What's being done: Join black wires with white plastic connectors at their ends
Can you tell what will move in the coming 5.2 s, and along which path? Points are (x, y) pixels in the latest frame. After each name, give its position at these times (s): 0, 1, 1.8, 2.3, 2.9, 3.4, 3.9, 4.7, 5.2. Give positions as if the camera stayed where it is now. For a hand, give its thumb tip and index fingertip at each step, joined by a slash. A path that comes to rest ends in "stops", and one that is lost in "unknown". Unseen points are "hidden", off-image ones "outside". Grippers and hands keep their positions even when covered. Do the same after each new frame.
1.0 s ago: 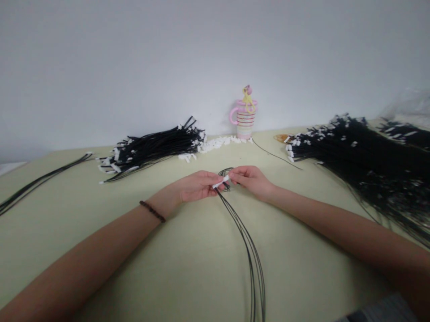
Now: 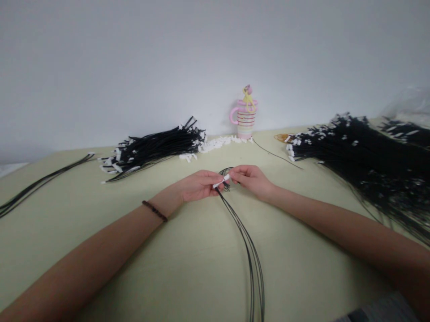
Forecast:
left hand: (223, 180)/(227, 184) (227, 176)/(228, 179) (227, 175)/(227, 181) (226, 175)/(227, 179) (224, 174)/(228, 175) (223, 173)/(225, 175) (223, 173)/(225, 174) (225, 173)/(226, 175) (226, 173)/(226, 178)
right hand: (231, 175)/(228, 177) (236, 169)/(239, 162) (223, 190)/(229, 202) (224, 191)/(230, 200) (256, 146)/(248, 147) (310, 85)/(294, 90) (236, 178)/(236, 186) (236, 181)/(236, 189) (236, 184)/(239, 191)

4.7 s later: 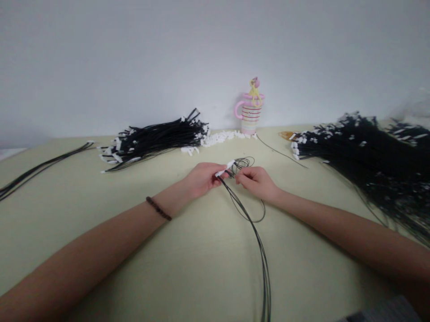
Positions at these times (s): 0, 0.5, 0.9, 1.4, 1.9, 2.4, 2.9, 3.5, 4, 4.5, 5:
black wire harness with white connectors: (225, 173) (226, 172) (227, 173) (229, 175) (232, 178) (214, 151) (234, 185) (229, 177) stops
left hand: (229, 169)/(229, 171) (230, 168)/(230, 173) (232, 170)/(231, 175) (233, 172)/(233, 177) (234, 175)/(235, 180) (214, 145)/(216, 148) (233, 184)/(233, 191) (230, 173)/(230, 179) stops
right hand: (239, 177)/(238, 185) (239, 180)/(242, 187) (240, 182)/(245, 190) (236, 181)/(239, 187) (237, 183)/(238, 187) (235, 176)/(232, 175) (253, 157)/(245, 156) (225, 187)/(234, 197) (225, 183)/(229, 192) (230, 185)/(231, 190) (246, 171)/(238, 168)

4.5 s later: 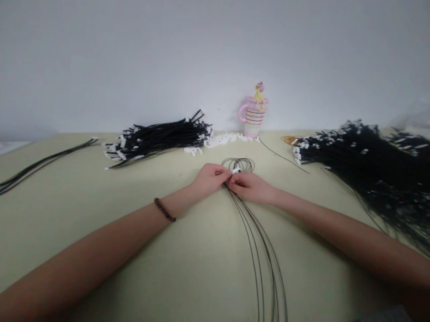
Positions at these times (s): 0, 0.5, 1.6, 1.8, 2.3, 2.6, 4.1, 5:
black wire harness with white connectors: (232, 176) (230, 177) (227, 171) (227, 171) (228, 173) (231, 178) (216, 150) (227, 175)
left hand: (232, 174)/(233, 179) (233, 172)/(232, 178) (229, 168)/(227, 174) (230, 168)/(227, 175) (231, 169)/(229, 176) (234, 174)/(233, 182) (212, 143)/(214, 146) (229, 172)/(228, 177)
right hand: (232, 187)/(233, 191) (250, 173)/(241, 170) (238, 178)/(240, 184) (240, 179)/(241, 185) (238, 179)/(240, 186) (237, 181)/(238, 188) (241, 184)/(239, 184) (227, 192)/(226, 194)

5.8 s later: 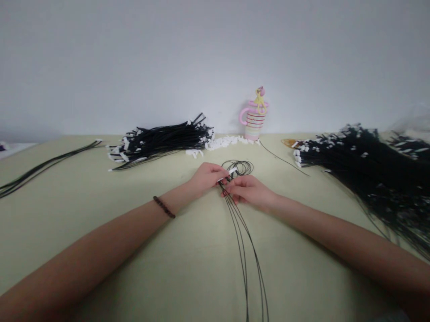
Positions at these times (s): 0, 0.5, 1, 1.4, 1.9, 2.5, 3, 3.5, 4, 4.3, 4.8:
right hand: (226, 191)/(226, 195) (230, 194)/(231, 190) (300, 123)/(290, 128) (290, 120)/(284, 123) (240, 184)/(242, 191) (240, 184)/(242, 192) (238, 184)/(240, 193) (241, 180)/(241, 190) stops

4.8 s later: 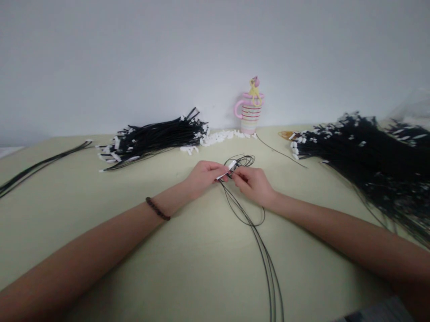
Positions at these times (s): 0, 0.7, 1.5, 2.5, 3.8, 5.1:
black wire harness with white connectors: (227, 174) (230, 175) (213, 162) (228, 174) (223, 171) (223, 170)
left hand: (230, 169)/(231, 175) (232, 174)/(233, 180) (214, 156)/(214, 164) (228, 171)/(228, 178) (226, 169)/(226, 174) (225, 166)/(226, 172)
right hand: (235, 177)/(235, 183) (236, 179)/(237, 185) (238, 172)/(235, 170) (224, 186)/(228, 194) (304, 118)/(296, 138) (239, 180)/(241, 186)

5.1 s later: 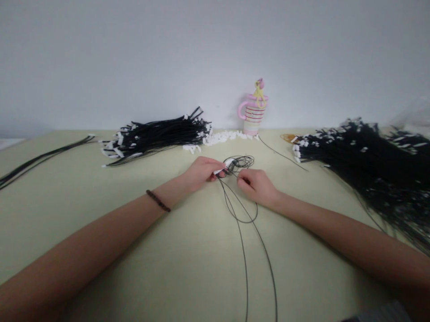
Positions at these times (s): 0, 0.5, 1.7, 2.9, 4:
black wire harness with white connectors: (225, 170) (226, 170) (235, 176) (235, 189) (222, 167)
left hand: (227, 166)/(227, 172) (229, 166)/(228, 172) (235, 175)/(236, 185) (232, 189)/(231, 195) (224, 163)/(223, 169)
right hand: (240, 180)/(243, 186) (240, 181)/(243, 187) (237, 182)/(239, 186) (252, 160)/(245, 160) (228, 185)/(232, 193)

